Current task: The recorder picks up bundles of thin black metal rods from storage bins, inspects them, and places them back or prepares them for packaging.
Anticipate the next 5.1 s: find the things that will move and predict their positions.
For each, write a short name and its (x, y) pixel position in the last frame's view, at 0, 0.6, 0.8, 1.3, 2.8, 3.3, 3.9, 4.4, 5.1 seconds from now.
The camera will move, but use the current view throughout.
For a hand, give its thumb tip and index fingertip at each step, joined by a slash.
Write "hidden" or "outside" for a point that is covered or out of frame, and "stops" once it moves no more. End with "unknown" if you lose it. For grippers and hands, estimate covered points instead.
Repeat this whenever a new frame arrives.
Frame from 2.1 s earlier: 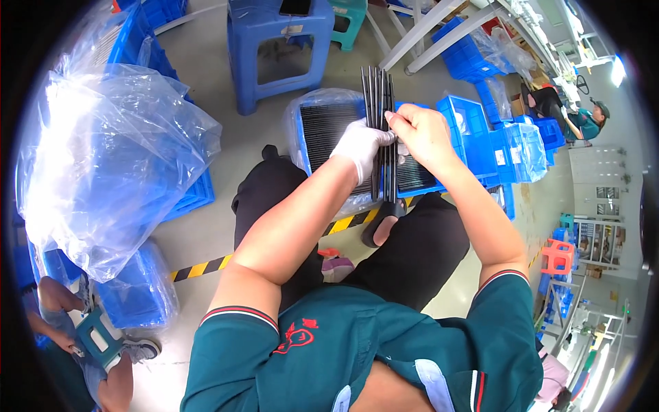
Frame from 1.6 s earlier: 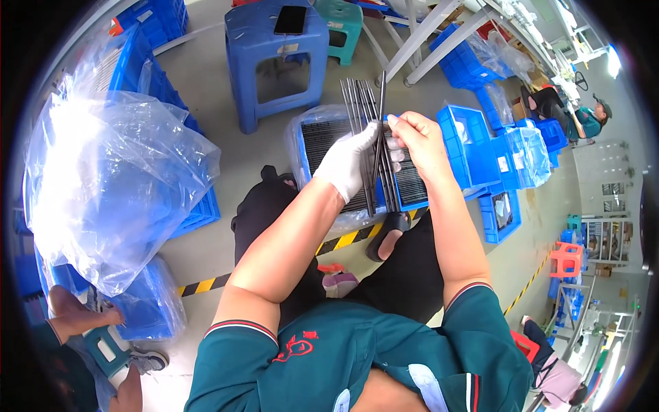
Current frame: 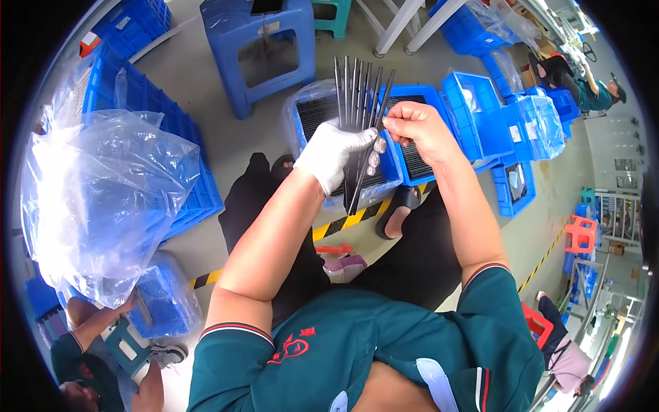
bundle of thin black metal rods: (356, 137) (350, 129) (353, 125) (357, 126) (365, 127) (368, 126) (359, 140) (331, 153) (361, 146)
left hand: (375, 127)/(380, 127) (367, 117)/(374, 117) (372, 119)/(377, 118) (379, 126)/(380, 118) (385, 130)/(383, 123) (378, 135)/(377, 123) (379, 136)/(382, 135) (329, 116)/(341, 131) (376, 133)/(383, 137)
right hand: (384, 119)/(386, 124) (388, 119)/(391, 112) (387, 121)/(388, 114) (389, 116)/(384, 116) (392, 123)/(381, 118) (390, 120)/(378, 118) (392, 134)/(394, 134) (411, 184)/(421, 189) (413, 109)/(401, 114)

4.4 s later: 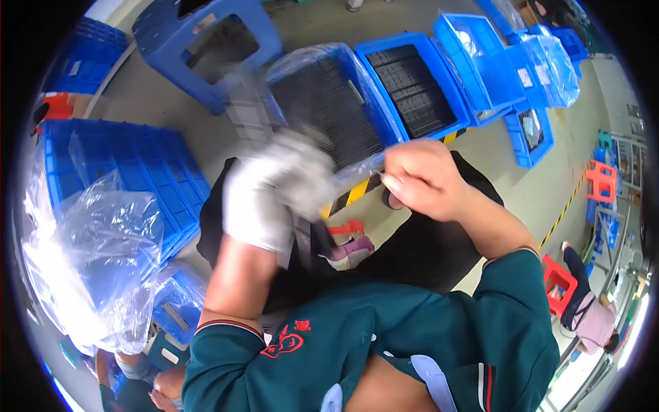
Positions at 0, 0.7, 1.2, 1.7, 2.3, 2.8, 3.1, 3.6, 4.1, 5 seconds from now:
bundle of thin black metal rods: (280, 175) (325, 146) (344, 150) (351, 154) (323, 141) (327, 140) (329, 141) (332, 139) (331, 134) (348, 148)
left hand: (266, 129)/(288, 142) (340, 126)/(353, 126) (363, 136)/(370, 130) (371, 148)/(378, 127) (345, 127)/(352, 112) (347, 127)/(354, 112) (350, 130)/(355, 114) (352, 126)/(355, 110) (350, 124)/(353, 109) (370, 145)/(373, 126)
right hand: (394, 187)/(409, 189) (387, 80)/(375, 88) (360, 91)/(365, 100) (359, 91)/(358, 96) (358, 86)/(349, 77) (352, 103)/(347, 88) (354, 110)/(361, 103) (357, 105)/(368, 102) (385, 70)/(390, 72) (350, 99)/(373, 104)

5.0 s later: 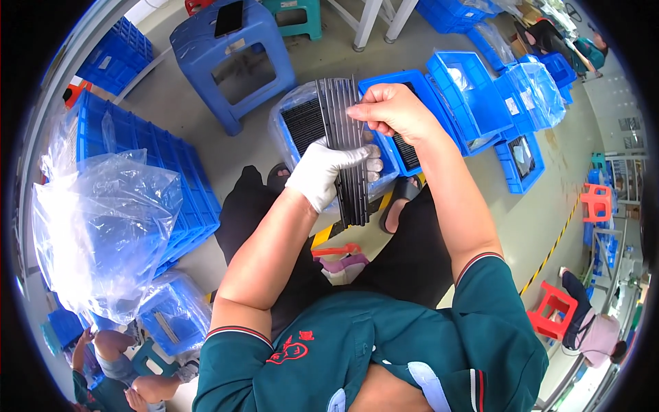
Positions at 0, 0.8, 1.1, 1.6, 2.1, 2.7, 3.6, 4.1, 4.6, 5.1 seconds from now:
bundle of thin black metal rods: (347, 151) (335, 148) (332, 148) (329, 138) (328, 138) (325, 131) (322, 133) (299, 124) (272, 120) (258, 122)
left hand: (365, 148)/(368, 136) (355, 141)/(353, 130) (355, 140)/(350, 127) (351, 134)/(347, 120) (352, 133)/(349, 122) (346, 123)/(342, 117) (342, 126)/(343, 113) (315, 115)/(312, 102) (278, 105)/(275, 96) (261, 103)/(259, 93)
right hand: (350, 112)/(368, 116) (347, 112)/(357, 108) (342, 119)/(356, 115) (351, 120)/(350, 114) (347, 119)/(354, 118) (339, 114)/(354, 114) (360, 109)/(357, 102) (359, 112)/(351, 105) (326, 154)/(333, 159) (367, 23)/(368, 50)

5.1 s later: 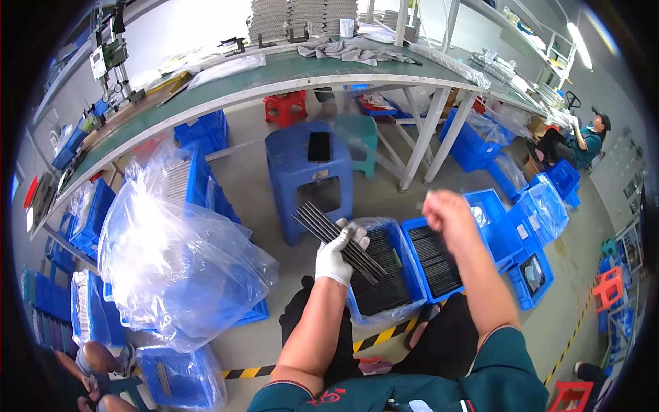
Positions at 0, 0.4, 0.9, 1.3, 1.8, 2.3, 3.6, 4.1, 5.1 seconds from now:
bundle of thin black metal rods: (341, 243) (348, 244) (349, 247) (355, 237) (391, 251) (386, 254) (410, 278) (412, 281) (404, 269)
single thin black metal rod: (426, 204) (395, 60) (377, 68) hidden hidden hidden hidden hidden hidden
left hand: (347, 230)/(345, 222) (357, 232)/(353, 223) (356, 235)/(352, 227) (363, 225)/(363, 216) (401, 243)/(403, 233) (399, 250)/(402, 240) (423, 278)/(428, 272) (425, 280)/(431, 274) (418, 267)/(423, 262)
right hand: (430, 192)/(428, 210) (408, 70)/(407, 83) (388, 108)/(389, 116) (389, 260)/(384, 273) (398, 288)/(395, 297) (403, 292)/(399, 296) (414, 244)/(410, 243) (409, 246)/(406, 240) (429, 242)/(423, 240)

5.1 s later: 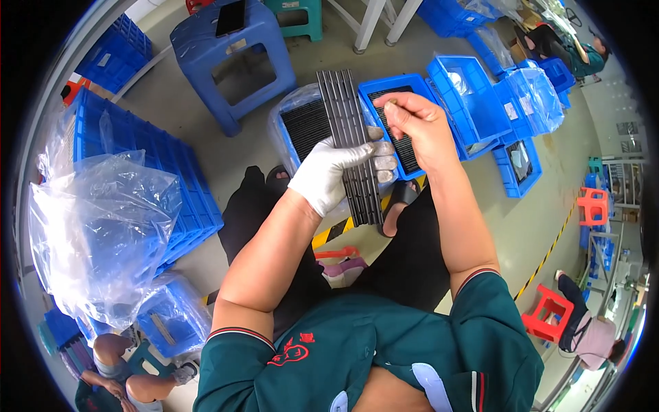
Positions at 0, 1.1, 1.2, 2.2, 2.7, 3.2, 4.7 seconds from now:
left hand: (371, 144)/(379, 135) (367, 143)/(375, 134) (367, 143)/(374, 133) (363, 142)/(367, 131) (363, 139)/(365, 131) (363, 139)/(368, 129) (362, 142)/(362, 133)
right hand: (386, 106)/(377, 103) (370, 122)/(368, 113) (369, 124)/(369, 116) (357, 123)/(361, 117) (359, 123)/(364, 120) (358, 122)/(362, 116) (348, 134)/(351, 127)

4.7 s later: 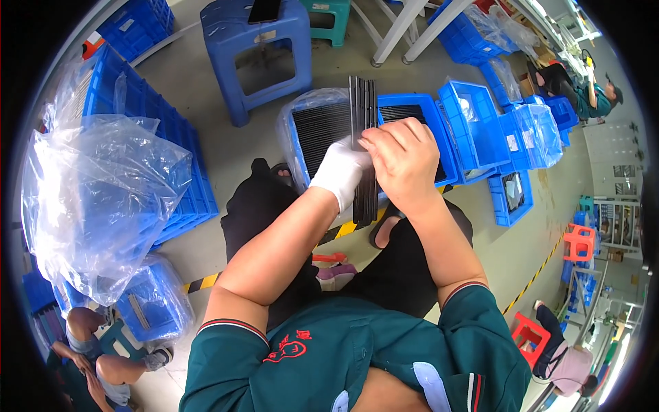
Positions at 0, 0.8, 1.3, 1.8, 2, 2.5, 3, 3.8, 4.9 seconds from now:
bundle of thin black metal rods: (364, 150) (369, 151) (372, 153) (370, 154) (370, 155) (368, 154) (367, 154) (353, 141) (338, 137)
left hand: (378, 151)/(379, 143) (385, 148)/(388, 140) (385, 151)/(391, 143) (384, 153)/(390, 141) (383, 156)/(389, 143) (382, 156)/(386, 146) (381, 153)/(384, 148) (360, 119)/(374, 122) (346, 117)/(353, 114)
right hand: (369, 141)/(374, 135) (378, 130)/(381, 124) (379, 135)/(380, 126) (382, 136)/(384, 127) (373, 137)/(377, 130) (371, 136)/(375, 130) (368, 138)/(373, 131) (385, 125)/(387, 120) (369, 143)/(373, 139)

